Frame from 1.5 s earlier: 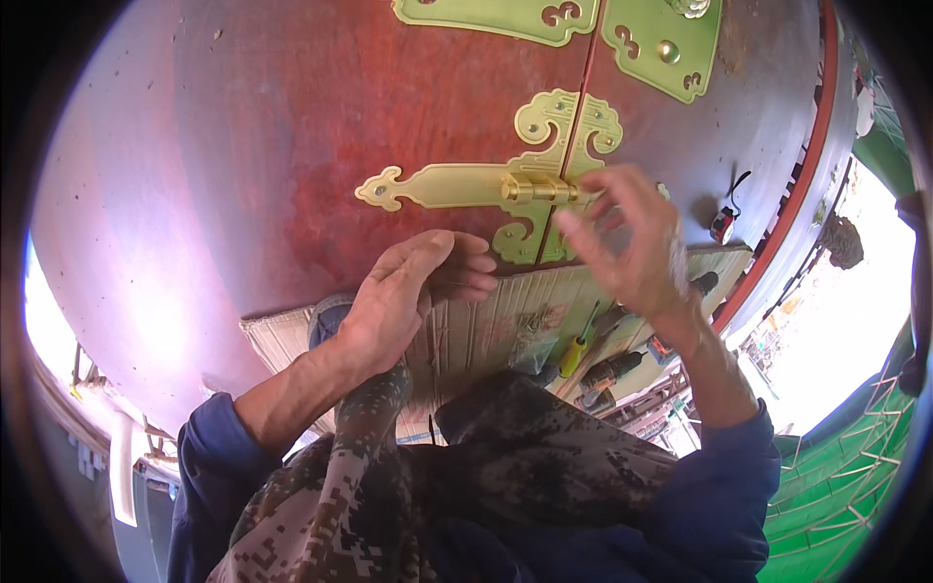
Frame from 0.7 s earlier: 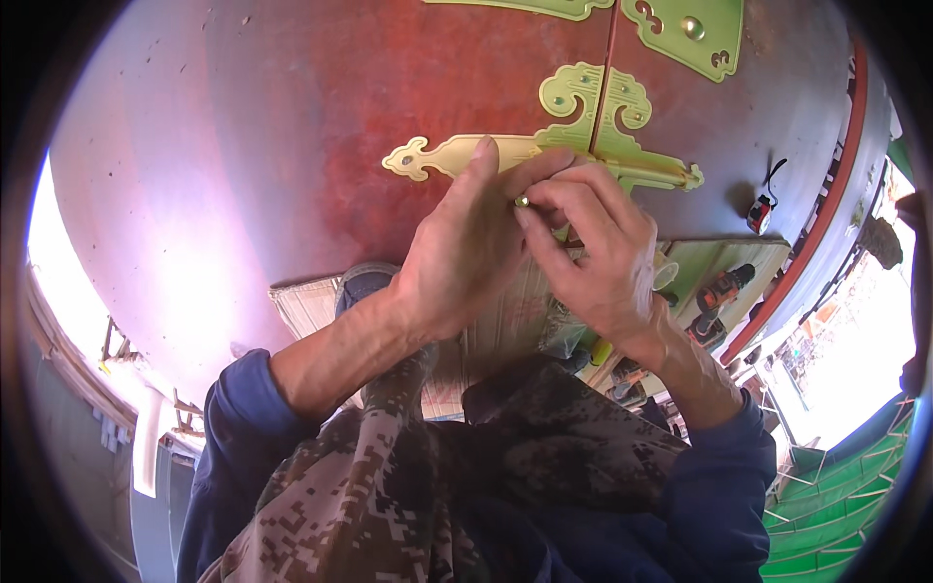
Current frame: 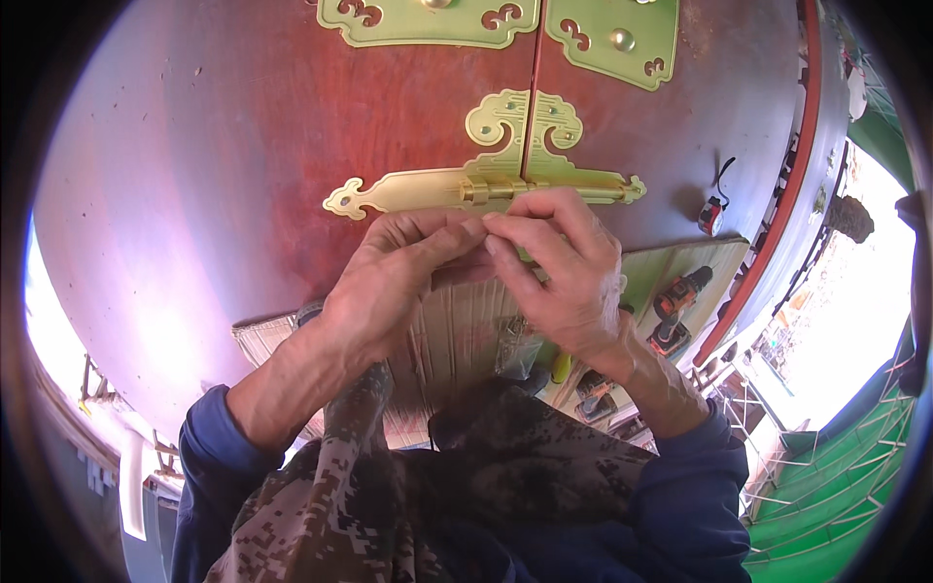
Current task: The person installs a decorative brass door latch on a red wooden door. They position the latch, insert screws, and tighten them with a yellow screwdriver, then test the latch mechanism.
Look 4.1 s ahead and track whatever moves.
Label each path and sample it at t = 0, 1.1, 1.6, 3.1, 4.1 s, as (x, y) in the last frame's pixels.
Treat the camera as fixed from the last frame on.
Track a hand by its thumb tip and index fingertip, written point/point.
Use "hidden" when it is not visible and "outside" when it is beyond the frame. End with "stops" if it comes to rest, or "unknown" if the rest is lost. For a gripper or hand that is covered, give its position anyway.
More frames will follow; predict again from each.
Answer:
small domed brass screw cap: (483, 222) (565, 126) (568, 127) (563, 124) hidden
left hand: (464, 224)/(494, 224) (229, 163)/(240, 143) stops
right hand: (503, 233)/(507, 222) (571, 134)/(574, 117) (574, 135)/(578, 120) (572, 133)/(571, 120) (565, 130)/(580, 131)

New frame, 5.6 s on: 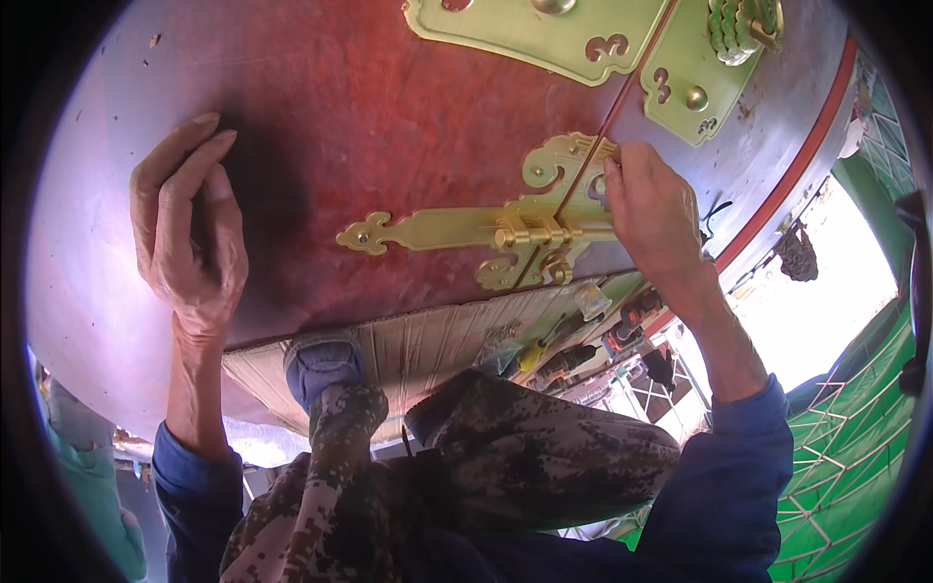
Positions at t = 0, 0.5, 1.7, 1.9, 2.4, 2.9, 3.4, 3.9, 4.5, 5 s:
left hand: (203, 164)/(221, 137) (203, 167)/(220, 135) (205, 163)/(221, 134) (206, 163)/(220, 133) (208, 163)/(223, 136) (206, 165)/(224, 135) (207, 164)/(224, 133) (206, 165)/(221, 135) (319, 151)/(329, 115) (583, 130)/(582, 118)
right hand: (607, 165)/(623, 159) (610, 169)/(626, 169) (610, 167)/(622, 174) (606, 173)/(625, 173) (613, 158)/(601, 185) (621, 178)/(629, 175) (617, 166)/(622, 186) (611, 176)/(624, 176) (569, 327)/(565, 336) (467, 392)/(451, 390)

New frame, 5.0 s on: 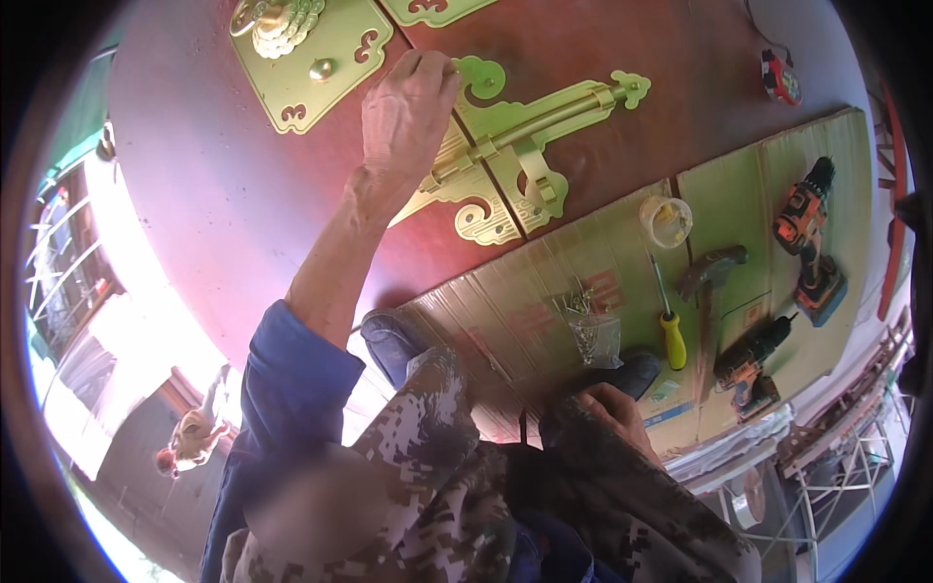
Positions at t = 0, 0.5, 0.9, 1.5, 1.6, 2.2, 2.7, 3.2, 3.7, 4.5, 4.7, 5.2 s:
left hand: (456, 81)/(446, 77) (434, 84)/(432, 73) (430, 83)/(428, 71) (412, 83)/(421, 74) (414, 76)/(437, 61) (449, 74)/(430, 74) (441, 82)/(437, 71) (429, 79)/(432, 66) (424, 78)/(417, 71) (434, 72)/(416, 68) (453, 68)/(428, 64) (443, 78)/(434, 66)

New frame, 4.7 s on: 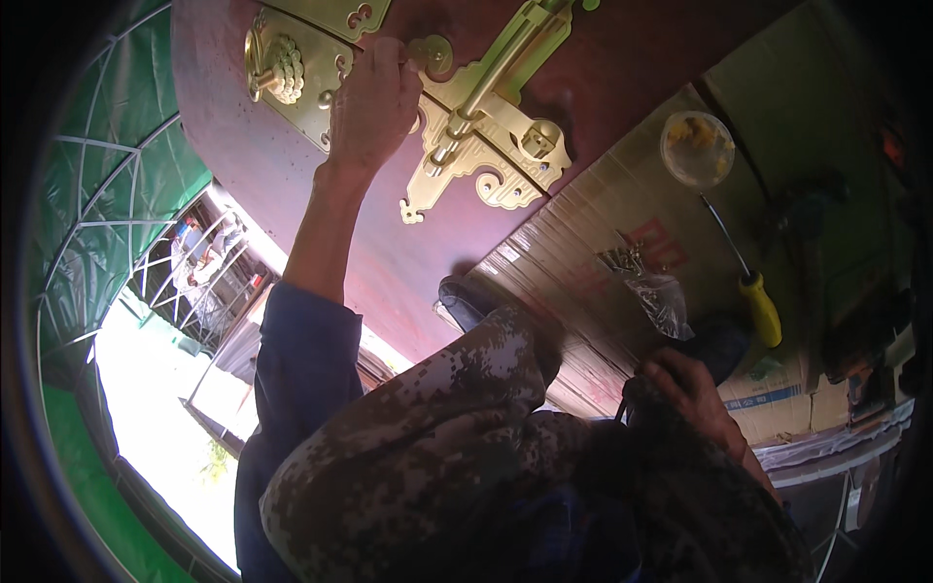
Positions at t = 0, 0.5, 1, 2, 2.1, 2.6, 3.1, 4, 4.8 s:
left hand: (412, 51)/(396, 56) (413, 61)/(403, 54) (420, 61)/(403, 57) (410, 62)/(402, 54) (412, 63)/(404, 53) (397, 63)/(394, 58) (410, 74)/(402, 73) (415, 66)/(411, 56) (410, 64)/(403, 64)

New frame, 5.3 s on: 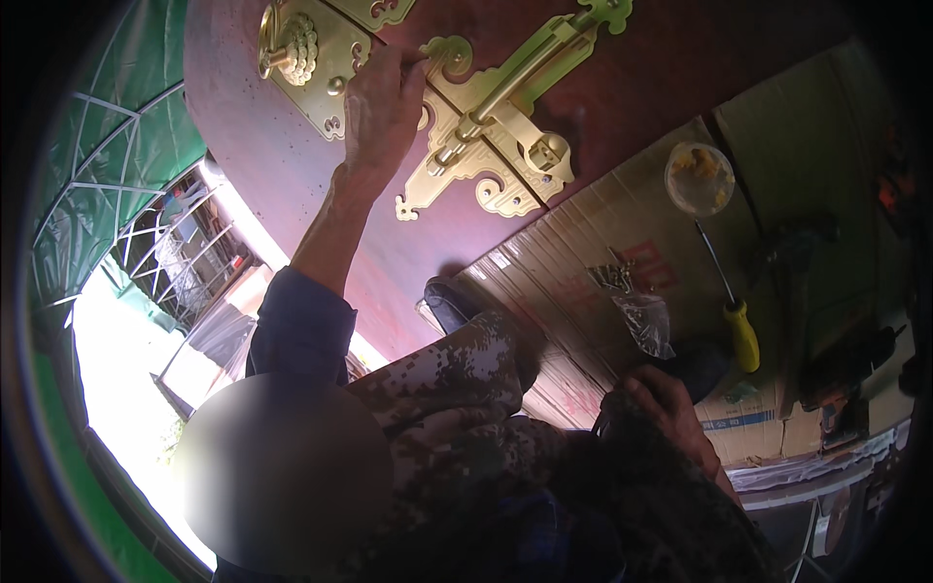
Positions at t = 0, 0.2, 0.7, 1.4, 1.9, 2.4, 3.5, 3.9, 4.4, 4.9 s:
yellow-handled screwdriver: (735, 306) (735, 306) (732, 368) (455, 61) (415, 50) (360, 62) (341, 79) (742, 411) (743, 352) (741, 351)
left hand: (425, 64)/(418, 59) (426, 64)/(423, 56) (418, 91)/(428, 87) (464, 40)/(490, 31) (456, 37)/(472, 28) (442, 43)/(443, 33) (451, 77)/(452, 68) (456, 57)/(453, 47) (437, 63)/(435, 55) (442, 59)/(442, 49)
right hand: (628, 383)/(621, 392) (646, 387)/(651, 374) (727, 389)/(745, 351) (454, 81)/(471, 30) (434, 67)/(426, 18) (340, 43)/(356, 41) (387, 98)/(415, 26) (744, 486)/(780, 407) (740, 373)/(757, 349) (736, 376)/(758, 352)

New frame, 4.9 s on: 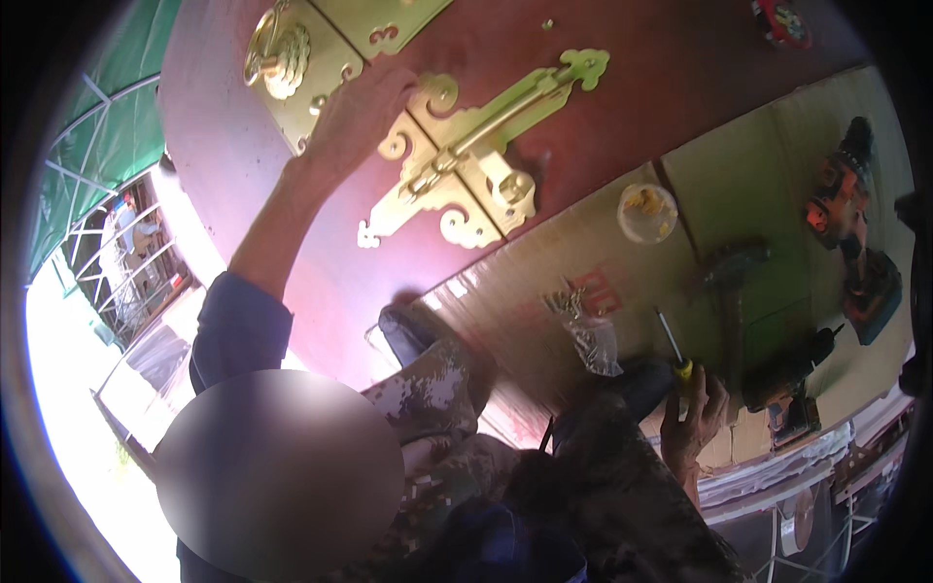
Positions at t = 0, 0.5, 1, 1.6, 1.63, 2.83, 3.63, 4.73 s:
yellow-handled screwdriver: (684, 367) (685, 367) (663, 372) (631, 378) stops
small domed brass screw cap: (548, 25) hidden hidden (506, 56) (501, 62) hidden hidden hidden
left hand: (422, 95)/(423, 85) (559, 28)/(551, 12) (437, 223)/(427, 189) (413, 281)/(416, 263) (417, 287)/(419, 270) (441, 306)/(435, 293) stops
right hand: (681, 390)/(701, 366) (688, 384)/(697, 365) (477, 172)/(490, 184) (451, 71)/(450, 58) (452, 75)/(450, 62) (468, 71)/(451, 72) (466, 73)/(475, 67) (477, 71)/(470, 62)

